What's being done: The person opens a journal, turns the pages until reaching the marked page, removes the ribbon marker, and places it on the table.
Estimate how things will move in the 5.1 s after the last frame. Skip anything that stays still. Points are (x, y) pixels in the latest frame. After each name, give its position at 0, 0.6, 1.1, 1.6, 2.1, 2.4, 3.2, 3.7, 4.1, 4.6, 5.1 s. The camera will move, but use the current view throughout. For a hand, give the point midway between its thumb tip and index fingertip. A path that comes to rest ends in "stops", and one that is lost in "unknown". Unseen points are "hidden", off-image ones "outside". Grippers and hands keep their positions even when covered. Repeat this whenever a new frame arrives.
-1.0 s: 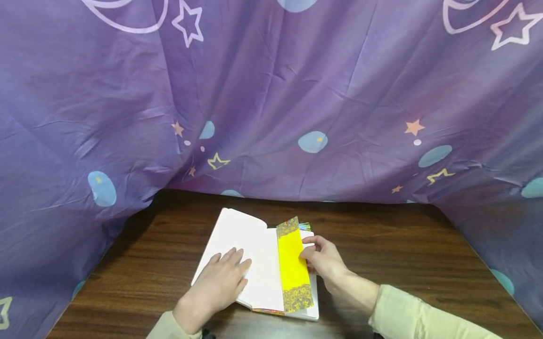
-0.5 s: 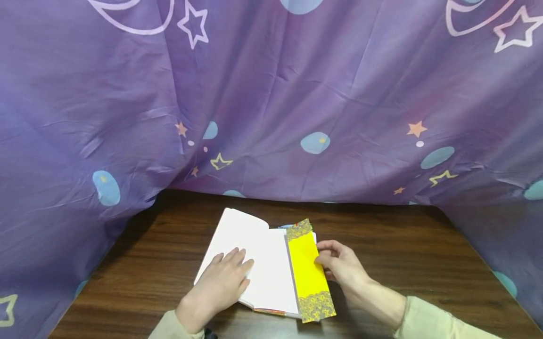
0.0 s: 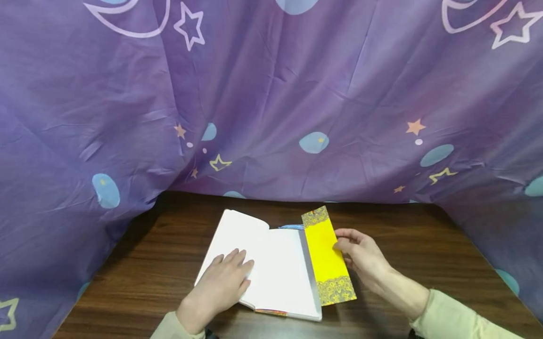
yellow bookmark with red tassel: (326, 252) (339, 246) (343, 266) (343, 276) stops
left hand: (260, 268) (261, 269) (260, 269) (260, 270) (262, 270) (262, 270) (262, 270) (262, 270) (262, 269) (260, 267) (254, 256)
right hand: (339, 236) (352, 232) (356, 252) (357, 262) (350, 259) (336, 253) (303, 280) (300, 293) (303, 282) (297, 255) (282, 244)

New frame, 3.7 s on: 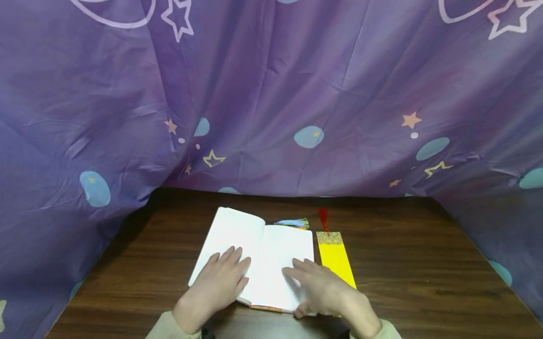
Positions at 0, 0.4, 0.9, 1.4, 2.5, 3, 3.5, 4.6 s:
left hand: (258, 266) (257, 266) (256, 264) (249, 253) (238, 232) (258, 254) (257, 259) (254, 259)
right hand: (296, 289) (299, 278) (293, 251) (277, 240) (251, 261) (247, 274) (265, 285) (295, 287)

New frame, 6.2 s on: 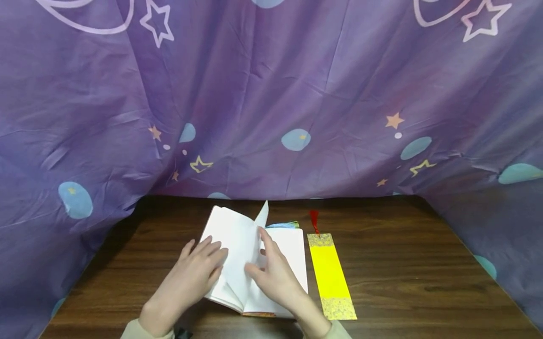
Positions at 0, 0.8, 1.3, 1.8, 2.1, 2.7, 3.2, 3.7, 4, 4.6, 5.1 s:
left hand: (233, 258) (236, 244) (248, 256) (255, 266) (250, 268) (245, 266) (244, 265) (243, 263) (244, 262) (238, 259) (234, 248)
right hand: (262, 242) (244, 256) (234, 265) (243, 293) (254, 298) (282, 294) (289, 293) (288, 274) (288, 259) (263, 244) (249, 253)

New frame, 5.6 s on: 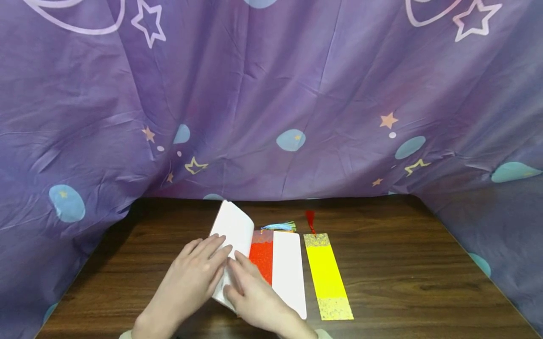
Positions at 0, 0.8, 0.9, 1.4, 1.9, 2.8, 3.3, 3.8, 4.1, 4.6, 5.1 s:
red bookmark with orange tassel: (262, 264) (262, 264) (262, 264) (262, 264) (253, 270) (252, 268) (266, 255) (303, 224) (328, 216) (354, 240) (358, 263)
left hand: (237, 254) (241, 271) stops
right hand: (234, 269) (242, 273) (249, 263) (283, 240) (284, 242) (272, 253) (283, 238) (316, 207) (340, 200) (364, 225) (367, 250)

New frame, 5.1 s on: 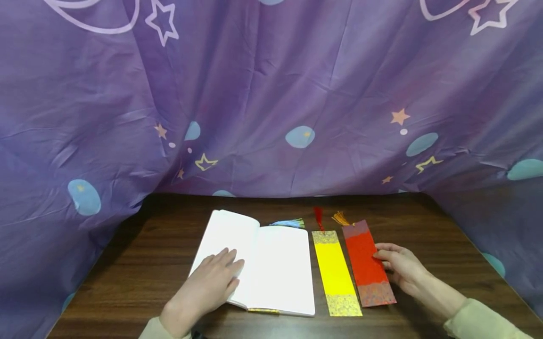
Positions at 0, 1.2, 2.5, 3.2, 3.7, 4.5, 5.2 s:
right hand: (376, 248) (375, 258) (320, 235) (289, 270) (292, 292) (284, 268) (263, 246)

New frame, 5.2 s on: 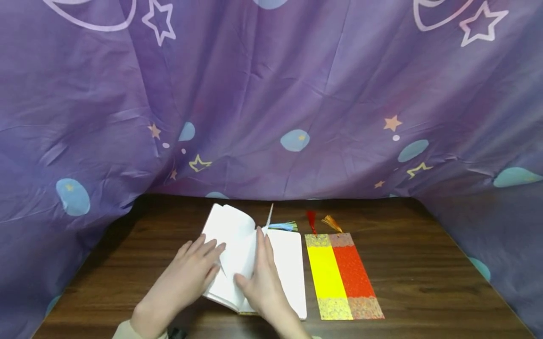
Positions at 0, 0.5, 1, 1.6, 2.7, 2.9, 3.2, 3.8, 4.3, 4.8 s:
left hand: (231, 252) (236, 251) (247, 268) (245, 270) (244, 262) (249, 258) (254, 249) (251, 256) (248, 264) (244, 268)
right hand: (256, 248) (229, 289) (232, 303) (269, 298) (289, 258) (288, 245) (266, 246) (240, 266) (237, 288) (256, 309)

